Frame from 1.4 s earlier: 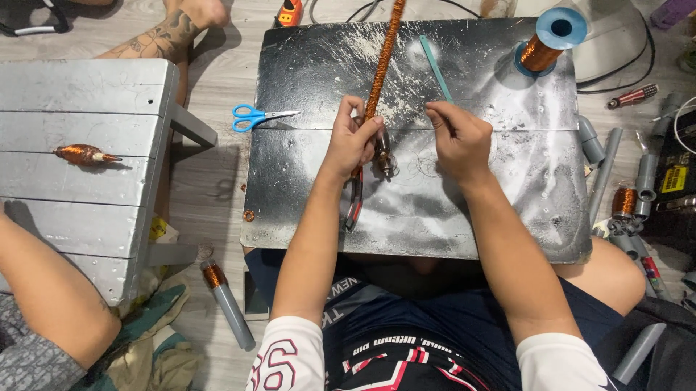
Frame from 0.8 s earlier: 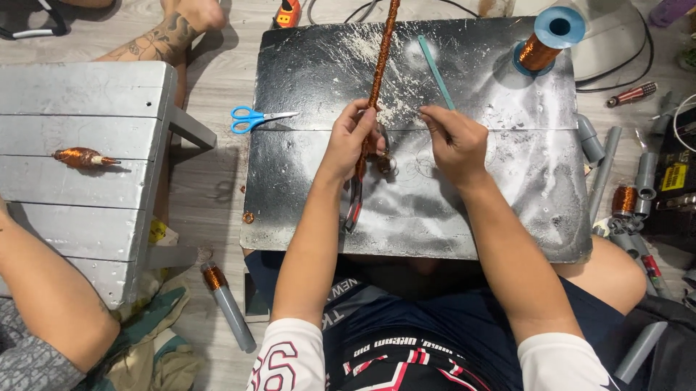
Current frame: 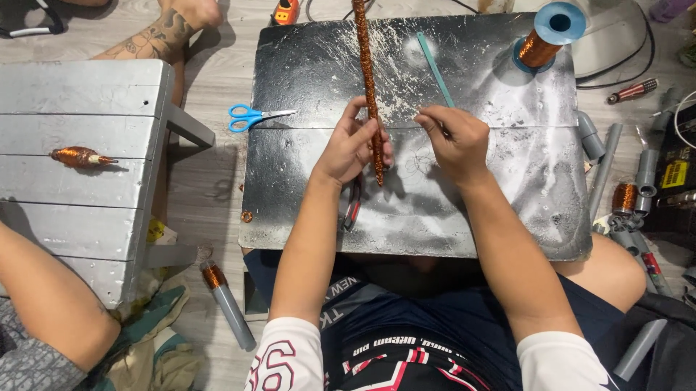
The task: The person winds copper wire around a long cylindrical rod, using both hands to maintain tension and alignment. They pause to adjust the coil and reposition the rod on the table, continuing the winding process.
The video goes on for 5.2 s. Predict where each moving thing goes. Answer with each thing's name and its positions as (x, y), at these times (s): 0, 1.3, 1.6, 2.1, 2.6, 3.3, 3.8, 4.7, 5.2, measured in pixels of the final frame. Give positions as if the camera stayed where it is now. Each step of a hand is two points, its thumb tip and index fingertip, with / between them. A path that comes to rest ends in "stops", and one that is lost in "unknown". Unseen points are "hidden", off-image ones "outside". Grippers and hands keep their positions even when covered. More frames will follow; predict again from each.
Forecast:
copper-wrapped long rod: (370, 87) (355, 85) (358, 81) (347, 77) (360, 69) (390, 96) (397, 98) (392, 110) (382, 112)
loose coil of thin copper wire: hidden hidden hidden (488, 161) (494, 157) (498, 148) (501, 149) (501, 146) (512, 149)
left hand: (373, 122)/(372, 101) (351, 102)/(352, 90) (355, 105)/(355, 92) (357, 107)/(359, 97) (363, 115)/(357, 97) (381, 114)/(382, 111) (382, 112)/(386, 104) (382, 110)/(386, 109) (377, 106)/(387, 106)
right hand: (416, 113)/(419, 113) (427, 105)/(422, 107) (438, 104)/(425, 98) (432, 104)/(431, 103) (434, 105)/(430, 108) (428, 100)/(445, 114) (423, 105)/(441, 117) (428, 110)/(430, 104) (426, 105)/(447, 109)

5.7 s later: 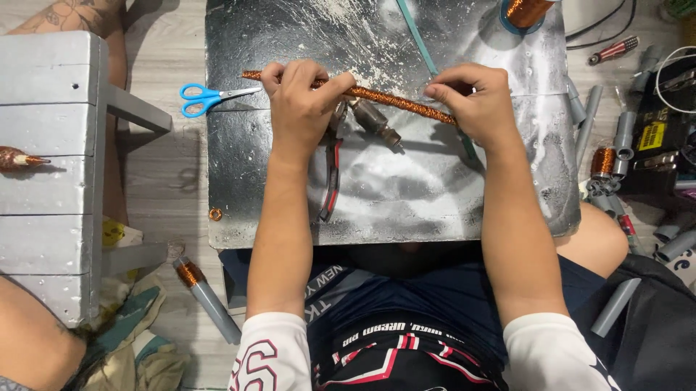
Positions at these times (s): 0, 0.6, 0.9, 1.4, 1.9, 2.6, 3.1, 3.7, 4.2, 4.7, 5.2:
copper-wrapped long rod: (353, 91) (354, 54) (355, 54) (349, 69) (344, 77) (341, 82) (339, 86) (322, 95) (322, 94) (326, 100) (324, 104)
left hand: (343, 78)/(346, 84) (336, 66)/(330, 49) (332, 72)/(328, 59) (347, 76)/(339, 61) (346, 82)/(335, 78) (355, 87)/(349, 66) (340, 90)/(344, 73) (363, 84)/(352, 73) (369, 89)/(369, 82) (374, 88)/(380, 93) (374, 89)/(377, 91)
right hand: (425, 90)/(429, 85) (411, 100)/(408, 87) (416, 93)/(407, 82) (414, 87)/(407, 80) (405, 91)/(398, 88) (410, 97)/(402, 87) (406, 98)/(422, 103) (404, 95)/(407, 82) (404, 99)/(397, 87) (394, 99)/(394, 94) (409, 87)/(406, 84)

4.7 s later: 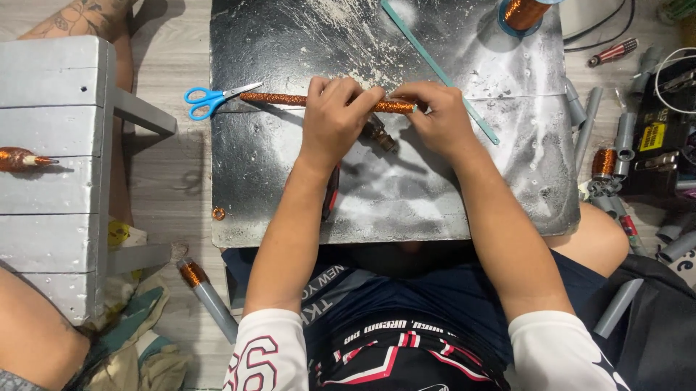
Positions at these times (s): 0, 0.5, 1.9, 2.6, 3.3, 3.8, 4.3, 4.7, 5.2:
copper-wrapped long rod: (326, 102) (325, 105) (311, 102) (292, 89) (326, 96) (317, 96) (315, 95) (317, 99) (290, 94)
loose coil of thin copper wire: hidden hidden (388, 177) (400, 145) (389, 151) (384, 149) (395, 141) (404, 143) (430, 69)
left hand: (374, 90)/(379, 95) (373, 91)/(376, 93) (349, 87)/(363, 90) (327, 84)/(347, 68) (376, 97)/(384, 94) (367, 84)/(362, 100) (360, 82)/(360, 99) (366, 90)/(355, 110) (324, 77)/(332, 99)
right hand: (393, 101)/(392, 96) (408, 89)/(405, 86) (390, 132)/(387, 127) (416, 82)/(411, 72) (394, 92)/(394, 90) (458, 56)/(467, 44) (422, 86)/(422, 84) (405, 92)/(405, 91) (504, 56)/(503, 57)

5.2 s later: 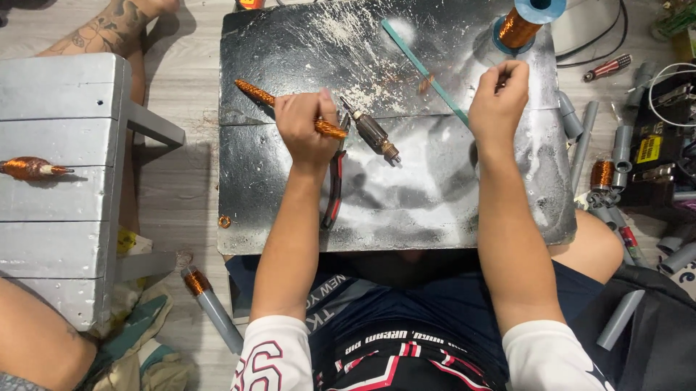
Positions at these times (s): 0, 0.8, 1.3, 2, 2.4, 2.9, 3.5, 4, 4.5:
copper-wrapped long rod: (290, 109) (287, 108) (297, 105) (299, 99) (303, 95) (302, 95) (297, 90) (283, 93) (279, 98)
loose coil of thin copper wire: (424, 84) (402, 102) (409, 103) (479, 95) (483, 96) (485, 96) (484, 93) (477, 94) (476, 95)
left hand: (323, 93)/(330, 113) (319, 90)/(327, 98) (351, 91)/(341, 83) (343, 118)/(345, 93) (350, 104)/(348, 96) (361, 104)/(363, 84) (354, 98)/(358, 98) (355, 111)/(346, 103) (353, 110)/(352, 102)
right hand: (494, 71)/(493, 72) (402, 114)/(389, 83) (401, 102)/(399, 91) (502, 55)/(504, 56) (495, 58)/(495, 64) (496, 58)/(496, 63) (497, 59)/(500, 63) (488, 56)/(489, 55) (485, 59)/(488, 58)

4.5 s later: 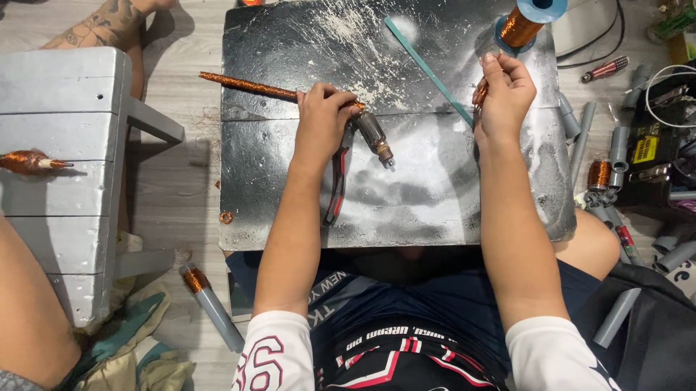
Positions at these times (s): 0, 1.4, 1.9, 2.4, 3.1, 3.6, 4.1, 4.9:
copper-wrapped long rod: (283, 93) (276, 99) (268, 102) stops
loose coil of thin copper wire: (480, 93) (479, 103) (440, 112) (444, 107) (386, 106) (388, 106) (390, 114) (392, 117)
left hand: (356, 107)/(355, 100) (354, 105)/(357, 98) (353, 106)/(352, 97) (366, 116)/(364, 90) (381, 105)/(383, 105) (383, 107)/(387, 106) (393, 125)/(383, 89) (392, 143)/(358, 57)
right hand: (490, 58)/(493, 57) (485, 68)/(487, 55) (431, 87)/(447, 79) (435, 82)/(440, 76) (393, 126)/(386, 110) (395, 107)/(391, 102) (387, 122)/(387, 106) (386, 121)/(388, 124)

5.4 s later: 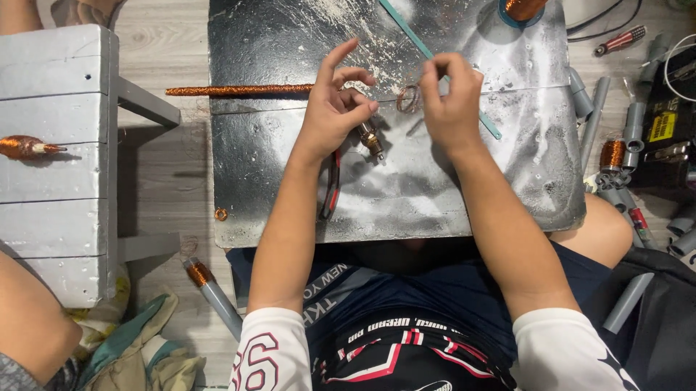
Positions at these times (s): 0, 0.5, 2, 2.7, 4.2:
loose coil of thin copper wire: (408, 99) (409, 102) (387, 89) (383, 92) (444, 69)
left hand: (376, 110)/(353, 42) (377, 102)/(371, 59) (380, 107)/(378, 100) (377, 102)/(376, 98) (362, 92)/(365, 73)
right hand: (426, 67)/(424, 70) (423, 69)/(411, 59) (389, 108)/(396, 87) (387, 109)/(391, 68) (484, 43)/(460, 37)

